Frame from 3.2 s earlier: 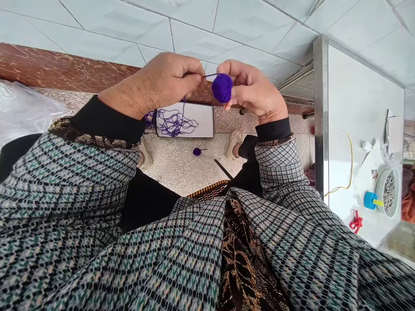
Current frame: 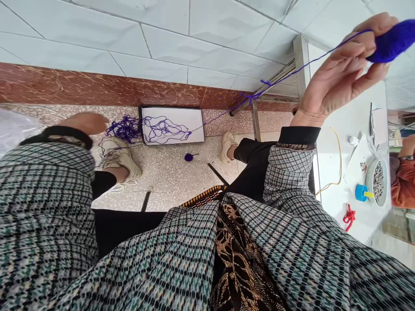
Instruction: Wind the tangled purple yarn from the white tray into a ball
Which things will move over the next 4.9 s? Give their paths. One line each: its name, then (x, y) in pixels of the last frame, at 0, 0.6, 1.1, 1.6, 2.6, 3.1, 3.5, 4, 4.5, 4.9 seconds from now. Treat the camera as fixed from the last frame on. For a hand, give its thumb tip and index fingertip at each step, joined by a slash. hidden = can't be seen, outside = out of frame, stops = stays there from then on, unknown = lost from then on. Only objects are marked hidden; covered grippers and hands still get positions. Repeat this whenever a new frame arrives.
purple yarn ball: (393, 41) (371, 40) (385, 45) (227, 60) (192, 63) (293, 37) (344, 58) (207, 60) (198, 85) (205, 49)
tangled purple yarn: (156, 130) (167, 132) (162, 132) (155, 132) (162, 127) (156, 128) (153, 128) (159, 126) (160, 130) (154, 129)
left hand: (200, 136)/(203, 120) (184, 114)/(171, 125) unknown
right hand: (360, 56)/(361, 70) (357, 59)/(352, 38) (252, 108)/(262, 112) (216, 52)/(221, 53) (181, 56)/(191, 60) (295, 41)/(293, 42) (343, 64)/(339, 57) (188, 57)/(196, 52) (195, 89)/(199, 79) (193, 51)/(199, 55)

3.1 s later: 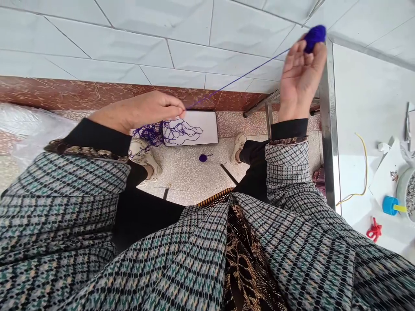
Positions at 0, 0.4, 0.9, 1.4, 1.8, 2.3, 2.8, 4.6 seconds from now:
purple yarn ball: (315, 37) (376, 55) (225, 68) (215, 92) (224, 57) (238, 49) (267, 103) outside
right hand: (317, 41)/(315, 43) (374, 62)/(369, 55) (208, 67)/(214, 60) (213, 95)/(216, 85) (212, 61)/(217, 63) (227, 64)/(227, 54) (258, 103)/(248, 91) outside/(394, 67)

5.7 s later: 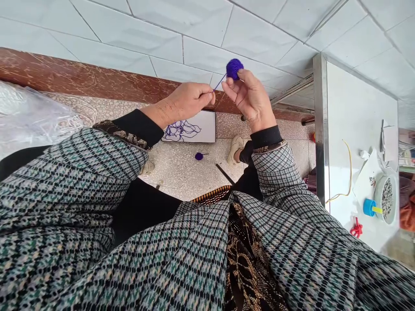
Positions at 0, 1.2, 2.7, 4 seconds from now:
purple yarn ball: (234, 69) (226, 89) (241, 73) (243, 73)
left hand: (210, 96)/(212, 106) (198, 104)/(210, 87) (205, 93)/(211, 93) (207, 115)/(199, 119)
right hand: (229, 69)/(237, 72) (223, 93)/(221, 85) (234, 67)/(239, 74) (228, 64)/(231, 71)

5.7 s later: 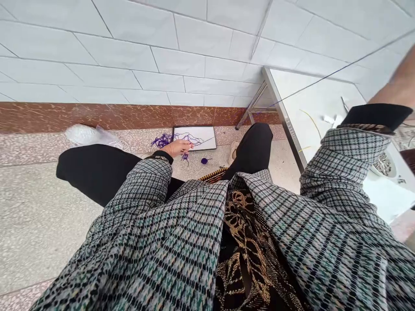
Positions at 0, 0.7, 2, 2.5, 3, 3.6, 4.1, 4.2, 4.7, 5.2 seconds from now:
purple yarn ball: hidden outside hidden (201, 32) (186, 96) (192, 84) (195, 75) (192, 81) (192, 88) (203, 90)
tangled purple yarn: hidden (187, 139) hidden (167, 125) (166, 114) (174, 120) (171, 119) stops

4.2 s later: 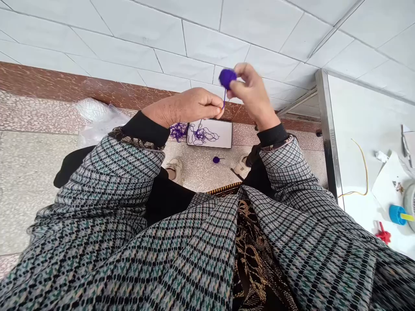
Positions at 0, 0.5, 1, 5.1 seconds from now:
purple yarn ball: (228, 79) (226, 89) (243, 100) hidden
left hand: (216, 111)/(211, 119) (216, 116)/(213, 121) (221, 114)/(214, 120) (218, 55)/(219, 36)
right hand: (226, 85)/(230, 78) (224, 91)/(232, 86) (244, 96)/(231, 88) unknown

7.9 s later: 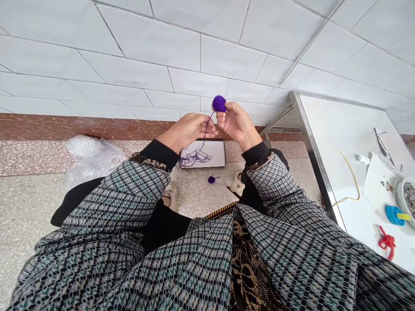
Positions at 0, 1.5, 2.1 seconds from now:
purple yarn ball: (219, 105) hidden (220, 122)
left hand: (212, 121)/(211, 124) (215, 123)/(215, 131) (210, 127)/(208, 134)

